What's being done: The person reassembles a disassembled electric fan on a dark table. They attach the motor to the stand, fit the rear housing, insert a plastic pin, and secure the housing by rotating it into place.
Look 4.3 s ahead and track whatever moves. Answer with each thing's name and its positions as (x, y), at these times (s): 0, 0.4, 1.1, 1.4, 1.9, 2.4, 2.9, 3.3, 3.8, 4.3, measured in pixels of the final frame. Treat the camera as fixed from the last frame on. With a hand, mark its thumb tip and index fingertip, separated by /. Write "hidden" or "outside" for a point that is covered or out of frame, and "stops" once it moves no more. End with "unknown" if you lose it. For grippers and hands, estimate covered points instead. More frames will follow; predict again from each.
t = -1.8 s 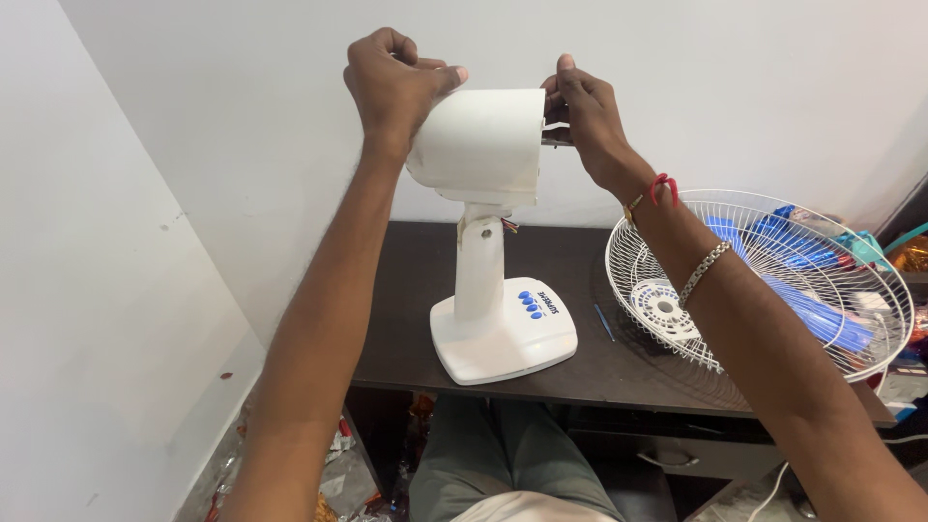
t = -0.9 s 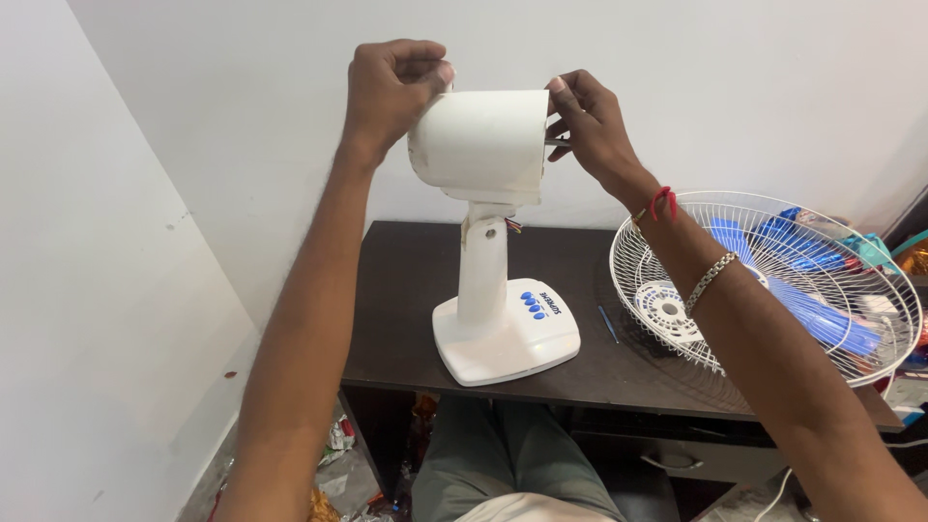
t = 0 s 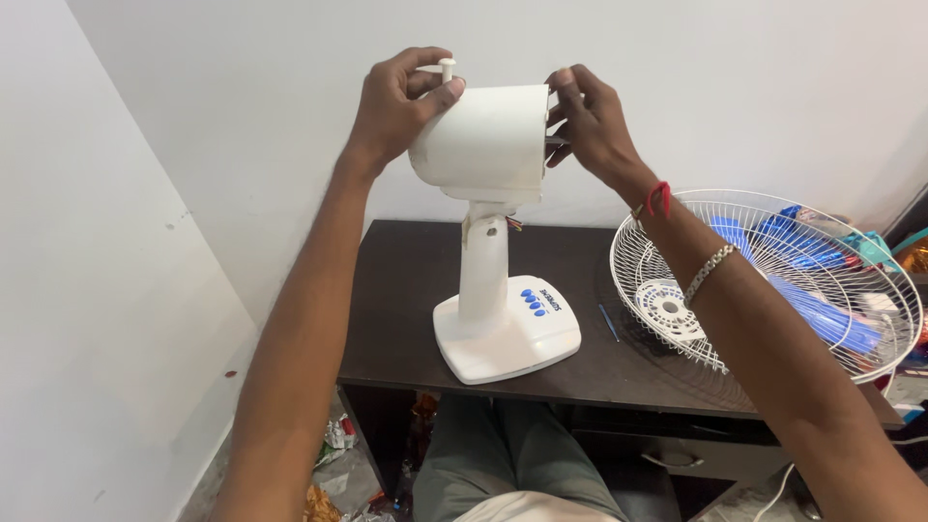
left hand: (458, 79)/(441, 45) (493, 155)/(398, 105) (504, 254)/(498, 233) (503, 256)/(499, 232) (504, 254)/(495, 226) (419, 55)/(421, 42) (460, 41)/(468, 70) (456, 48)/(464, 65) (450, 57)/(460, 91) (445, 61)/(449, 85)
right hand: (562, 71)/(546, 91) (579, 50)/(549, 93) (543, 80)/(533, 114) (543, 79)/(528, 102) (545, 78)/(531, 96) (530, 123)/(549, 140) (531, 120)/(546, 150) (532, 125)/(539, 150) (534, 127)/(535, 151) (530, 133)/(526, 144)

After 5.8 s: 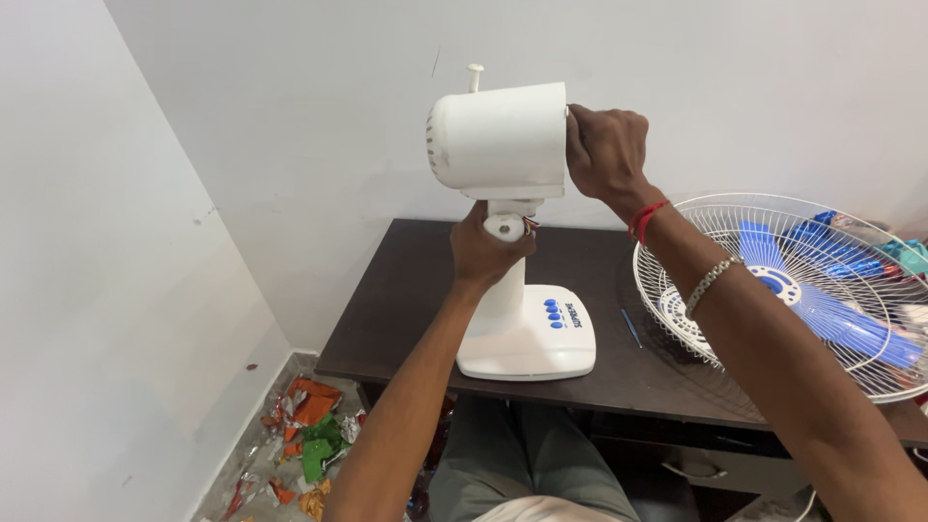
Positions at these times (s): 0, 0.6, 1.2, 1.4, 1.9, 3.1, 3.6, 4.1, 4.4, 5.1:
left hand: (532, 233)/(511, 202) (509, 191)/(491, 170) (518, 200)/(494, 179) (519, 200)/(491, 178) (527, 204)/(488, 176) (528, 206)/(486, 177) (528, 208)/(485, 185) (528, 208)/(483, 181) (473, 199)/(444, 162) (476, 75)/(466, 74)
right hand: (562, 111)/(569, 136) (507, 62)/(482, 36) (465, 68)/(481, 72) (463, 70)/(482, 74) (480, 64)/(473, 52) (474, 69)/(465, 65) (476, 73)/(453, 67) (466, 76)/(459, 68) (531, 44)/(537, 30) (580, 125)/(574, 132)

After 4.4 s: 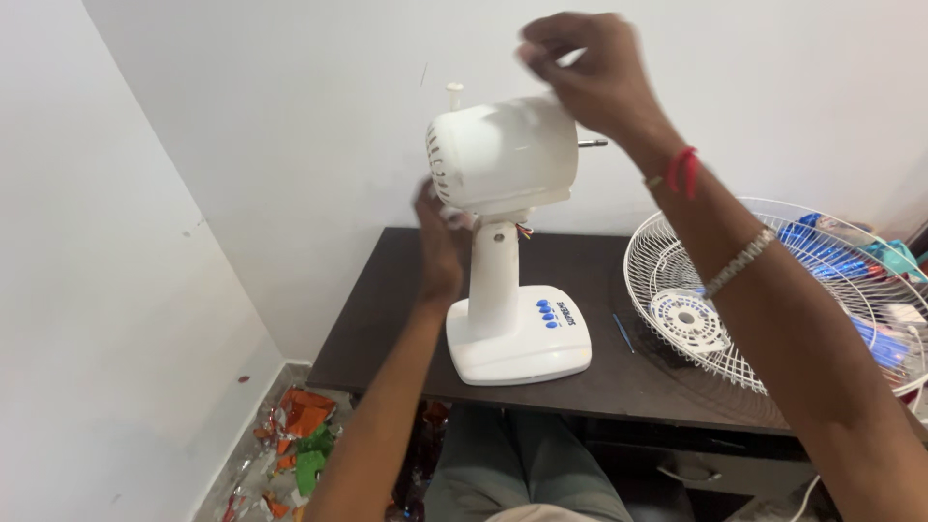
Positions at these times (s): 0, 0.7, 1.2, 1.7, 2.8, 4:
white table fan body with motor housing: (499, 225) (498, 224) (499, 222) (495, 223) (500, 228) (506, 275)
left hand: (465, 208)/(437, 171) (467, 86)/(458, 84) (459, 84)/(452, 74) (430, 152)/(422, 130) (429, 203)/(354, 150) (427, 339)/(389, 295)
right hand: (520, 56)/(527, 41) (571, 134)/(565, 141) (576, 123)/(564, 130) (532, 260)/(531, 215) (510, 271)/(512, 210) (522, 290)/(495, 260)

